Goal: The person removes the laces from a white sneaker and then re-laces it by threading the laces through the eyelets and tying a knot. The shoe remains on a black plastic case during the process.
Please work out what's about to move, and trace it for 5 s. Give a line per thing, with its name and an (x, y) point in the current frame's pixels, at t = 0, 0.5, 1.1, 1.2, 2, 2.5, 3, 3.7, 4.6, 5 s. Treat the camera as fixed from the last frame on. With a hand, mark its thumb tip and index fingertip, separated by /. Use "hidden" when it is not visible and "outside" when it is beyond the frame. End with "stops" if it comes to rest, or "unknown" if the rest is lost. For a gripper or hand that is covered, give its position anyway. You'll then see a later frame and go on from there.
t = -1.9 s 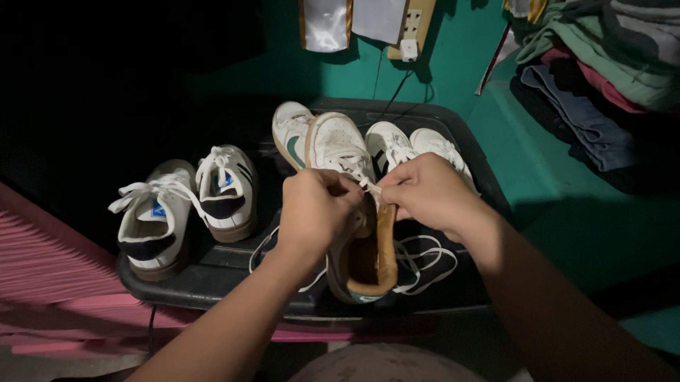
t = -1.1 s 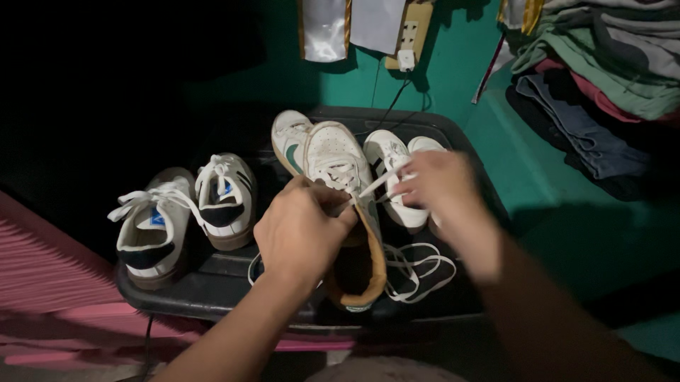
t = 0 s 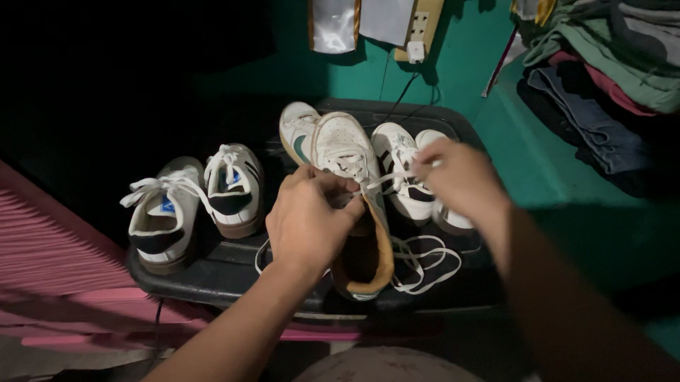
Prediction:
white shoelace: (382, 180) (383, 182) (365, 188) (371, 188) (414, 137) (393, 121) (346, 163) (358, 171) (367, 164) (364, 191)
left hand: (359, 203)/(350, 190) (355, 205)/(324, 176) (340, 192)/(328, 199) (334, 183)/(326, 189) (424, 163)/(412, 161) (377, 75)/(383, 87) (299, 169)/(291, 160) (330, 154)/(318, 186) (340, 165)/(327, 186) (365, 221)/(327, 199)
right hand: (415, 169)/(417, 167) (427, 157)/(430, 166) (377, 187)/(376, 193) (388, 186)/(381, 194) (438, 72)/(446, 109) (378, 185)/(368, 186) (408, 140)/(398, 160) (416, 151)/(420, 179) (397, 159)/(397, 171) (374, 188)/(373, 188)

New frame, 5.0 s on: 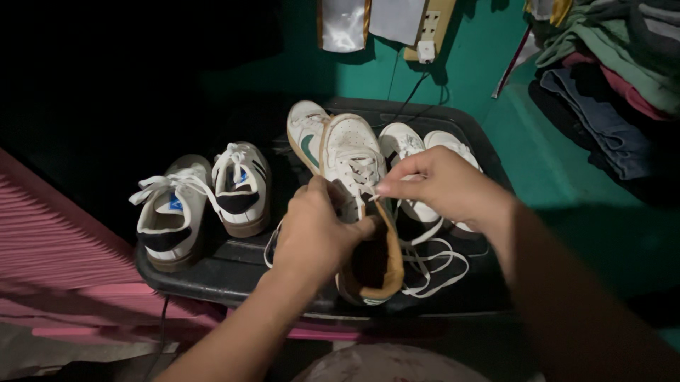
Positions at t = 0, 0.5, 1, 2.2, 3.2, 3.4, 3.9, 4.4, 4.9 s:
white sneaker with tan lining: (361, 207) (359, 204) (352, 204) (348, 206) (350, 212) (349, 213) (347, 212) (349, 208) (349, 203)
white shoelace: (372, 193) (354, 194) (349, 192) (285, 194) (303, 206) (338, 203) (340, 201) (334, 198) (347, 184)
left hand: (372, 225)/(334, 201) (350, 205)/(337, 206) (339, 201)/(325, 195) (191, 171)/(203, 185) (261, 211)/(262, 206) (334, 210)/(330, 196) (338, 215)/(327, 207) (324, 224)/(308, 220) (340, 195)/(323, 214)
right hand: (382, 191)/(381, 191) (357, 200)/(362, 196) (346, 203)/(349, 197) (355, 215)/(352, 199) (362, 227)/(370, 188) (361, 228)/(369, 189) (358, 228)/(368, 188) (359, 226)/(365, 191) (350, 211)/(353, 194)

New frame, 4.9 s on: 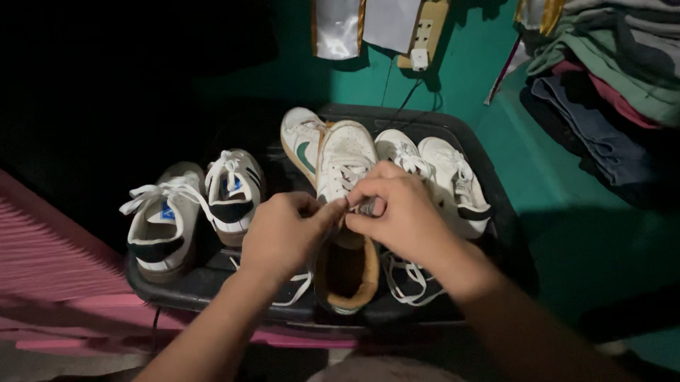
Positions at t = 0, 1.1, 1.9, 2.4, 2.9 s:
left hand: (337, 204)/(320, 224) (332, 207)/(317, 215) (323, 219)/(322, 205) (330, 211)/(319, 200) (346, 214)/(320, 216)
right hand: (347, 222)/(350, 203) (345, 218)/(353, 212) (348, 218)/(347, 208) (348, 227)/(347, 205) (355, 246)/(375, 199)

